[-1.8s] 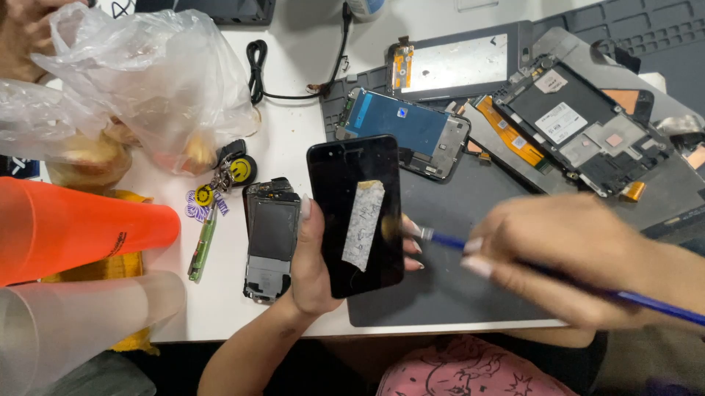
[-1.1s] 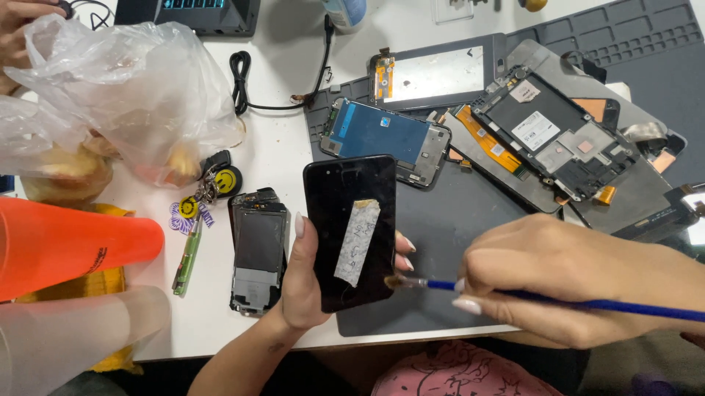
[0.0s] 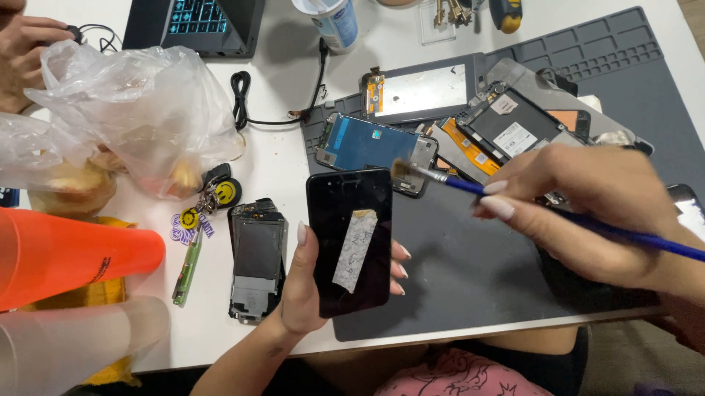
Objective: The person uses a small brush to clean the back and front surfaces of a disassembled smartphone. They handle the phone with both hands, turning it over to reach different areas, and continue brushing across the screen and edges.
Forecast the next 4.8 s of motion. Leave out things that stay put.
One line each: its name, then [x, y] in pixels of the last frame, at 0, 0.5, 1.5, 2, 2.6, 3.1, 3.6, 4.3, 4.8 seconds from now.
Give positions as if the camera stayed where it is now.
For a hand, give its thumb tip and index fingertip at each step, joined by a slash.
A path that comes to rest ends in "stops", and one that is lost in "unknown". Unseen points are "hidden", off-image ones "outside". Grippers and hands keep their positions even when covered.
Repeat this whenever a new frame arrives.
small blue-handled brush: [567, 216] [563, 220] [569, 253] [560, 281] [559, 274] [567, 275] [587, 259] [541, 282] [545, 265]
black phone screen with tape label: [350, 242] [352, 247] [358, 252] [365, 245] [368, 246] [377, 253] [368, 247] stops
left hand: [304, 228]/[392, 230] [306, 234]/[394, 232] [316, 242]/[397, 237] [326, 233]/[399, 232] [337, 238]/[401, 238] [340, 236]/[411, 242] [328, 231]/[402, 231] [331, 229]/[404, 242] [339, 216]/[409, 253]
right hand: [498, 204]/[498, 206] [498, 210]/[501, 211] [491, 231]/[507, 235] [487, 252]/[529, 264] [484, 241]/[509, 254] [494, 263]/[487, 258] [495, 232]/[503, 233] [474, 275]/[480, 270] [486, 255]/[503, 258]

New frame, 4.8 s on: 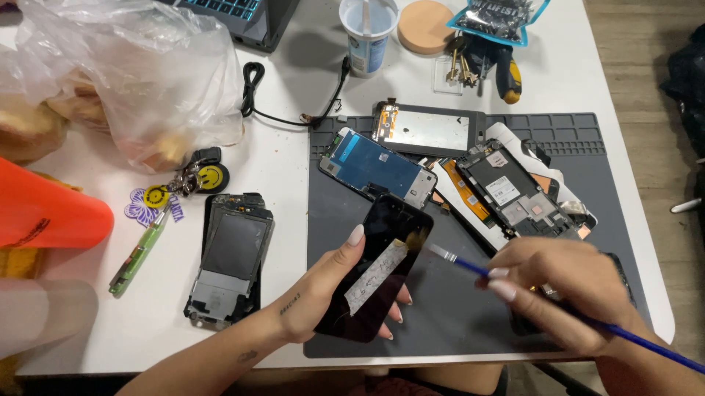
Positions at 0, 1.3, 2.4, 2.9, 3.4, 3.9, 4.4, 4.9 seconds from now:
small blue-handled brush: [556, 305] [560, 283] [554, 286] [545, 304] [537, 315] [527, 306] [528, 287] [514, 294]
black phone screen with tape label: [374, 270] [376, 267] [383, 271] [386, 278] [392, 279] stops
left hand: [359, 229]/[410, 279] [355, 235]/[409, 270] [365, 244]/[410, 283] [371, 247]/[412, 302] [383, 252]/[412, 287] [373, 245]/[420, 300] [365, 244]/[422, 289] [364, 240]/[423, 296]
right hand: [504, 289]/[514, 294] [527, 272]/[532, 284] [525, 273]/[543, 287] [500, 290]/[518, 299] [484, 301]/[497, 309] [483, 293]/[489, 297] [493, 270]/[498, 277] [470, 281]/[475, 285]

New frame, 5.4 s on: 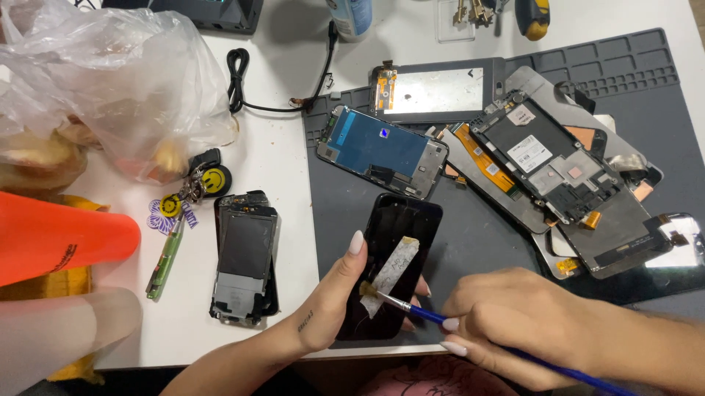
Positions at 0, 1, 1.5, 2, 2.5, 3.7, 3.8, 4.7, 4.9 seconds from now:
small blue-handled brush: [507, 349] [513, 323] [543, 309] [549, 302] [577, 295] [549, 331] [529, 353] [504, 339] [501, 316]
black phone screen with tape label: [390, 267] [388, 265] [389, 265] [396, 273] [382, 270] [376, 257] [379, 253] [381, 254] [390, 259]
left hand: [356, 231]/[424, 290] [356, 234]/[426, 282] [369, 239]/[420, 269] [375, 249]/[422, 277] [350, 235]/[425, 268] [342, 225]/[418, 245] [345, 221]/[419, 256] [350, 221]/[420, 254] [350, 226]/[428, 281]
right hand: [457, 344]/[473, 344] [463, 316]/[469, 314] [480, 296]/[486, 298] [490, 295]/[507, 297] [518, 274]/[551, 287] [488, 315]/[528, 327] [469, 349]/[501, 348] [442, 326]/[474, 330] [443, 313]/[455, 312]

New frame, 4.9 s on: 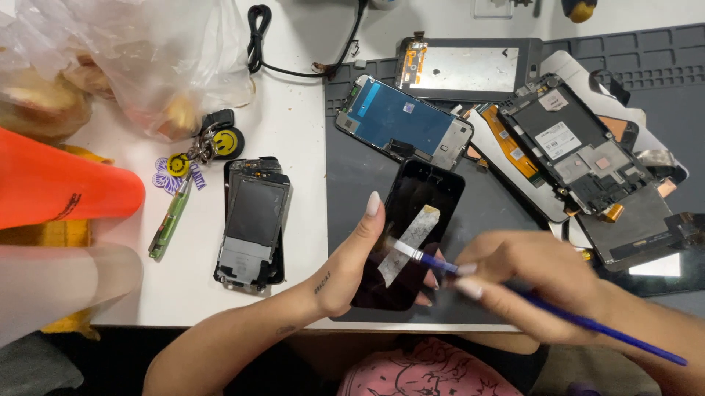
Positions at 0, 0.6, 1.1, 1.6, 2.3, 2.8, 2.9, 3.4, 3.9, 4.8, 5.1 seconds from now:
small blue-handled brush: [527, 296] [550, 331] [575, 332] [571, 338] [669, 292] outside [687, 285] [638, 273] [491, 347] [588, 284] [660, 281]
black phone screen with tape label: [408, 234] [382, 217] [371, 202] [383, 227] [387, 251] [417, 243] [421, 242] [353, 200] [344, 182] [379, 201] [381, 255]
left hand: [372, 197]/[443, 261] [375, 197]/[425, 224] [361, 185]/[409, 194] [367, 204]/[417, 232] [374, 223]/[403, 250] [415, 269]/[433, 219] [417, 264]/[434, 214] [344, 197]/[373, 179] [313, 166]/[357, 148] [370, 222]/[376, 178] [413, 238]/[410, 240]
right hand: [467, 289]/[477, 289] [499, 337]/[517, 332] [527, 331]/[546, 336] [531, 352]/[525, 346] [613, 305]/[626, 293] [681, 252]/[675, 270] [676, 284]/[665, 285] [579, 244]/[586, 261] [439, 349]/[450, 337] [554, 264]/[570, 268] [657, 263]/[652, 279]

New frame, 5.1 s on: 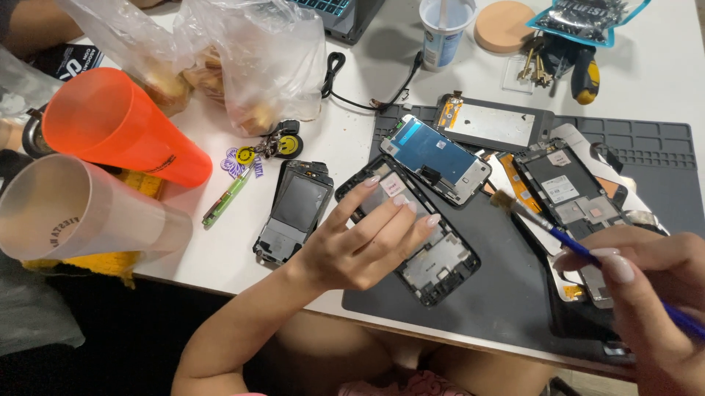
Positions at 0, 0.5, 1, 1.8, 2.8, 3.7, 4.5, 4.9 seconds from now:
small blue-handled brush: [617, 277] [586, 321] [576, 304] [600, 266] [603, 284] [585, 282] [605, 300] [650, 289]
black phone screen with tape label: [409, 231] [418, 241] [422, 248] [434, 284] [360, 199] [298, 211] stops
left hand: [434, 225]/[433, 218] [431, 227]/[429, 228] [435, 240]/[432, 238] [418, 294]/[402, 298] [336, 208]/[333, 200] [293, 193]/[268, 182] [322, 208]/[290, 157] [329, 209]/[304, 157]
right hand: [615, 262]/[612, 277] [547, 291]/[548, 315] [526, 278]/[525, 293] [556, 238]/[561, 253] [621, 255]/[616, 287] [576, 266]/[580, 293] [560, 279]/[569, 296] [580, 245]/[585, 275]

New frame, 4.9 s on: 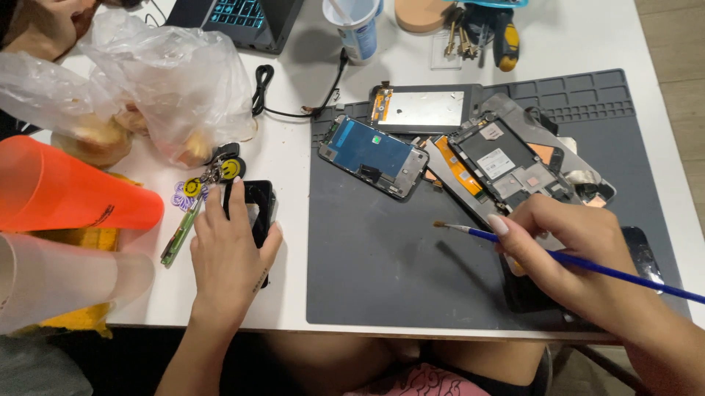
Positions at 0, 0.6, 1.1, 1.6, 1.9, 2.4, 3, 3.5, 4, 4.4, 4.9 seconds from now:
small blue-handled brush: [567, 260] [557, 250] [564, 253] [567, 252] [574, 251] [559, 256] [535, 244] [505, 261] [547, 283] [539, 239] [527, 268]
phone screen with blue backing: [373, 157] [378, 163] [372, 160] [366, 165] [358, 156] [355, 189] [359, 202] [371, 220] [363, 244] [377, 256] [373, 251]
left hand: [274, 227]/[236, 182] [368, 191]/[400, 137] [366, 191]/[400, 131] [366, 198]/[381, 140] [347, 193]/[361, 116] [361, 226]/[354, 142] [360, 239]/[351, 158] [392, 270]/[373, 173] [378, 284]/[375, 194] [388, 298]/[381, 208] [386, 288]/[384, 207]
right hand: [497, 226]/[510, 254] [501, 210]/[509, 233] [511, 202]/[516, 230] [508, 208]/[512, 230] [515, 206]/[518, 226] [503, 214]/[509, 233] [482, 229]/[478, 248] [459, 257]/[457, 251] [524, 300]/[506, 282] [550, 248]/[544, 231] [517, 280]/[507, 263]

